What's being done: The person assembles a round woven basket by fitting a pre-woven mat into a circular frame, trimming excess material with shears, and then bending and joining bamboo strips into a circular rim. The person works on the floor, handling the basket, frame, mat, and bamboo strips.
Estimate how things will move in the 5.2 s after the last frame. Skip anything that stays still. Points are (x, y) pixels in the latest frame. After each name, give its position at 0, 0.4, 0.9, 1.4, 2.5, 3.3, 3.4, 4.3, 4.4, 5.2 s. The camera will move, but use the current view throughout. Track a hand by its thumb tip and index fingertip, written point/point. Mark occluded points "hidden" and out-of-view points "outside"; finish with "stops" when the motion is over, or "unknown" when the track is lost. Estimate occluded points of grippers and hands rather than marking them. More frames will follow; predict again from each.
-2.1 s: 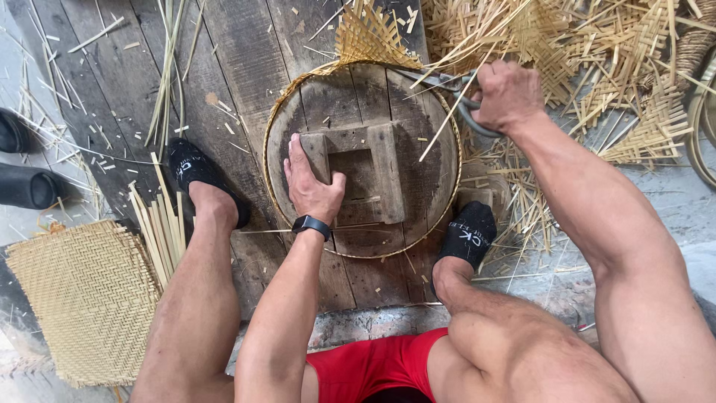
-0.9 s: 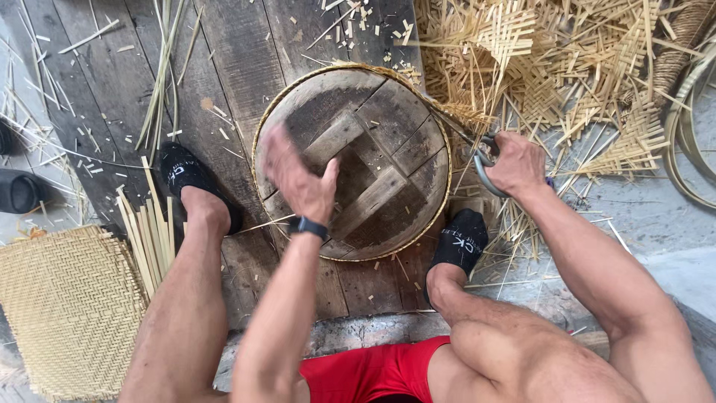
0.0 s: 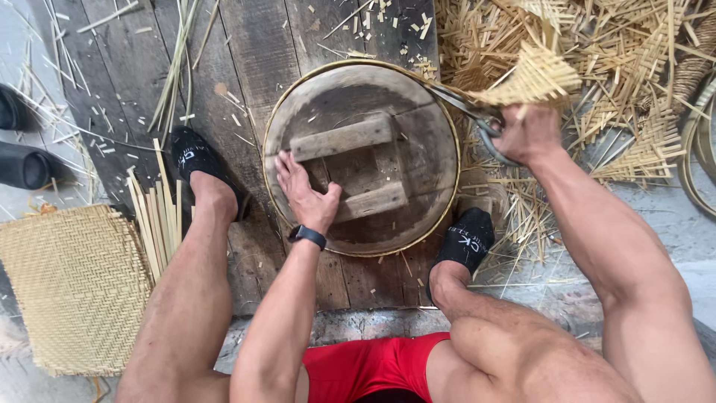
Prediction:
large metal shears: (479, 115) (454, 93) (595, 62) (605, 49) (511, 109) stops
round basket frame with wooden mold: (361, 158) (365, 158) (363, 163) (363, 163) (365, 166) (364, 160) (364, 160) (369, 147) (370, 135) (367, 131)
woven mat offcut: (535, 78) (549, 63) hidden hidden hidden hidden hidden hidden hidden hidden
left hand: (333, 185)/(290, 153) (334, 183)/(288, 149) (331, 181)/(290, 149) (313, 182)/(292, 169) (422, 86)/(413, 79) (301, 86)/(296, 94) (292, 92)/(288, 93) (274, 164)/(277, 176) (276, 157)/(276, 171) (360, 225)/(358, 228)
right hand: (483, 120)/(506, 123) (465, 106)/(492, 112) (565, 86)/(589, 109) (564, 68)/(585, 80) (441, 171)/(443, 167) (443, 194)/(446, 191) (444, 194)/(446, 192) (447, 189)/(447, 188) (456, 171)/(456, 167) (457, 176)/(462, 173)

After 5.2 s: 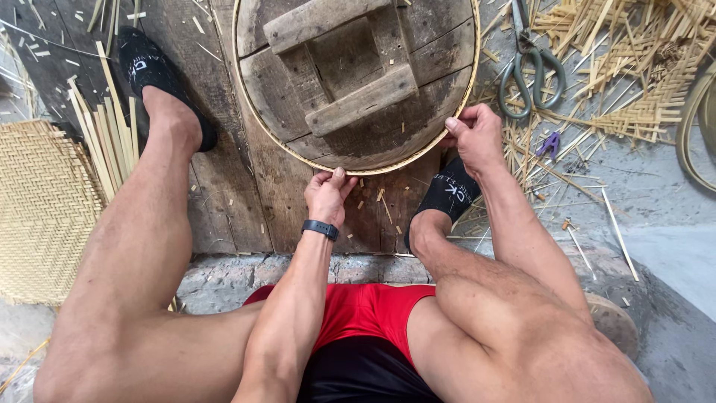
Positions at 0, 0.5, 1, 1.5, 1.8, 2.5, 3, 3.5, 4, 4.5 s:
round basket frame with wooden mold: (356, 58) (357, 39) outside outside stops
bunch of flat bamboo strips: (107, 134) (107, 134) (107, 134) (107, 134) (142, 194) (163, 192) (164, 210) (148, 227) (125, 239) (146, 221)
long flat bamboo strip: hidden hidden hidden hidden hidden hidden hidden hidden (248, 172) (215, 150)
left hand: (340, 167)/(338, 170) (286, 128)/(297, 133) (290, 43)/(273, 41) (56, 200)/(42, 196) (169, 268)/(145, 269) (199, 265)/(183, 262) (199, 255)/(194, 258) (180, 268)/(177, 265) (180, 277)/(175, 272) (175, 275)/(174, 278)
right hand: (449, 120)/(455, 117) (371, 146)/(369, 94) (364, 6)/outside (491, 182)/(495, 179) (492, 193)/(496, 191) (544, 183)/(548, 181) (564, 132)/(566, 130) (274, 223)/(271, 214) (252, 204)/(263, 206) (261, 240)/(275, 275)

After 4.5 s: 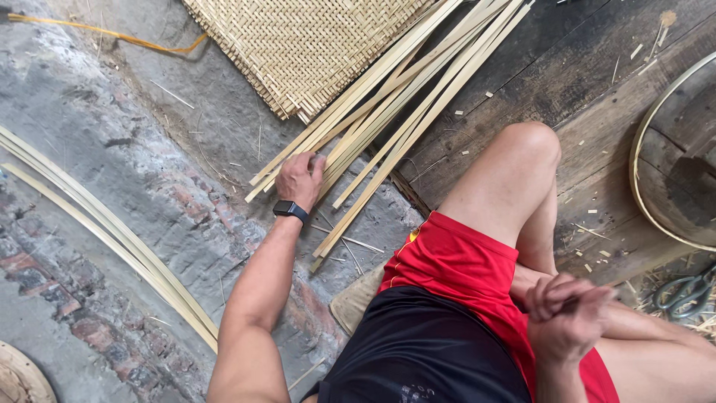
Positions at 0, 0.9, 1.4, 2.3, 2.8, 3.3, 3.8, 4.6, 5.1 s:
bunch of flat bamboo strips: (375, 106) (393, 123) (393, 123) (393, 123) (393, 123) (393, 123) (369, 118) (382, 104) (382, 104)
long flat bamboo strip: (618, 192) (600, 123) (347, 126) (590, 179) (582, 194) (610, 177) (574, 185) (583, 187) (700, 185)
narrow flat bamboo strip: hidden (329, 96) (374, 109) (408, 114) (463, 162) (441, 122) stops
long flat bamboo strip: hidden hidden hidden hidden hidden hidden hidden (356, 93) (507, 109)
left hand: (322, 157)/(314, 157) (331, 108)/(347, 104) (345, 170)/(354, 162) (402, 174)/(409, 170) (443, 216)/(451, 201) (382, 195)/(369, 179) (319, 173)/(313, 167) (298, 164)/(293, 154) (417, 192)/(416, 187)
right hand: (614, 290)/(554, 303) (526, 236)/(506, 232) (372, 241)/(372, 222) (545, 236)/(517, 237) (532, 225)/(535, 203) (541, 222)/(543, 204) (534, 219)/(535, 204) (533, 225)/(534, 209) (586, 233)/(577, 222)

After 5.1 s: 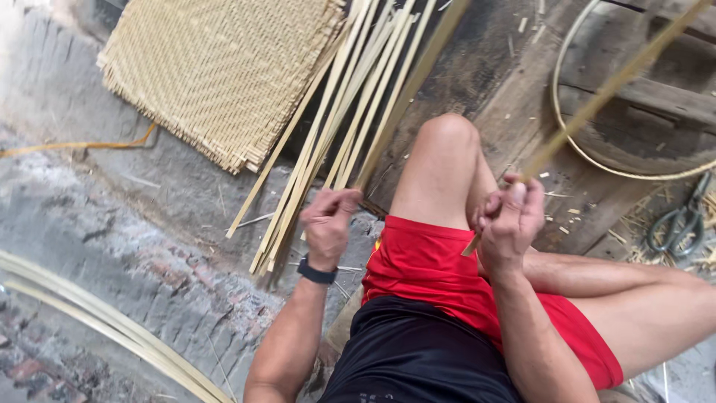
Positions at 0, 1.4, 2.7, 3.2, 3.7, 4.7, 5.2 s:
long flat bamboo strip: (593, 110) (673, 102) outside (573, 13) outside (644, 245) (646, 209)
long flat bamboo strip: (408, 98) (679, 100) hidden hidden hidden hidden hidden
thin pale binding strip: hidden (587, 226) outside (507, 172) (621, 218) (590, 287) (536, 273)
left hand: (356, 195)/(356, 191) (571, 224)/(570, 248) (375, 50)/(383, 60) (500, 100)/(505, 104) (597, 183)/(612, 181) (570, 252)/(579, 255) (554, 238)/(555, 246)
right hand: (518, 185)/(508, 178) (666, 94)/(651, 105) outside (565, 122)/(554, 124) (693, 159)/(687, 153) (650, 239)/(642, 230) outside/(648, 268)

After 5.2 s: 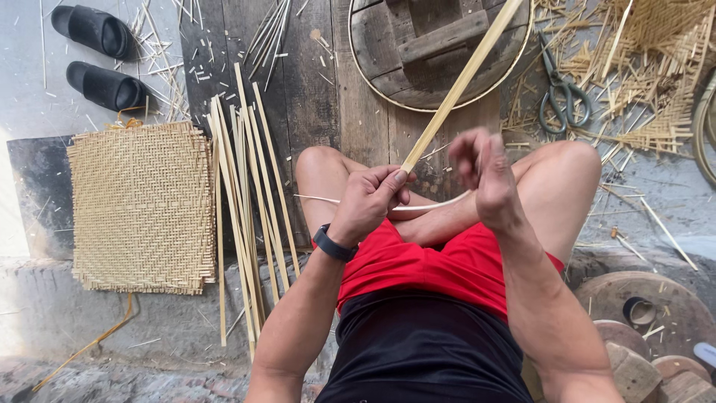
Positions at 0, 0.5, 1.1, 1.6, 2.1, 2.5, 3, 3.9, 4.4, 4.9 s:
long flat bamboo strip: (442, 112) (461, 115) (458, 121) (492, 150) (486, 157) (460, 127) (493, 155) (563, 163) (521, 118) (579, 163)
thin pale binding strip: (414, 208) (414, 213) (401, 235) (423, 185) (387, 173) (442, 204) hidden hidden hidden hidden
left hand: (402, 175)/(415, 179) (410, 183)/(426, 182) (410, 185)/(425, 183) (433, 208)/(440, 221) (422, 203)/(419, 207) (403, 183)/(411, 197) (400, 218)/(406, 221) (411, 247)/(420, 252) (374, 201)/(378, 205) (425, 234)/(427, 247)
right hand: (498, 139)/(455, 152) (437, 175)/(445, 173) (434, 189)/(439, 190) (419, 167)/(426, 165) (407, 183)/(414, 179) (462, 211)/(460, 223) (392, 178)/(388, 184) (386, 182)/(385, 194) (396, 232)/(394, 228) (400, 173)/(393, 183)

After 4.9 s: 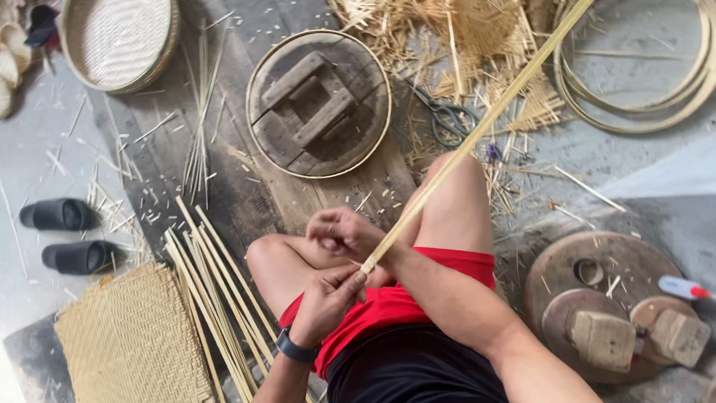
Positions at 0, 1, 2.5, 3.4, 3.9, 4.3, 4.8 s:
long flat bamboo strip: (453, 162) (431, 135) (139, 240) (332, 162) (336, 166) (340, 168) (322, 164)
thin pale binding strip: hidden (323, 232) hidden (309, 162) (258, 178) (266, 166) (310, 187)
left hand: (359, 273)/(368, 282) (348, 251)/(355, 259) (198, 199)/(202, 191) (314, 201)/(315, 198) (319, 191)/(313, 212) (323, 189)/(311, 214) (319, 192)/(312, 193)
right hand: (318, 229)/(318, 240) (330, 207)/(324, 219) (247, 207)/(241, 170) (321, 193)/(319, 198) (325, 209)/(324, 208) (328, 203)/(327, 200) (338, 188)/(333, 187)

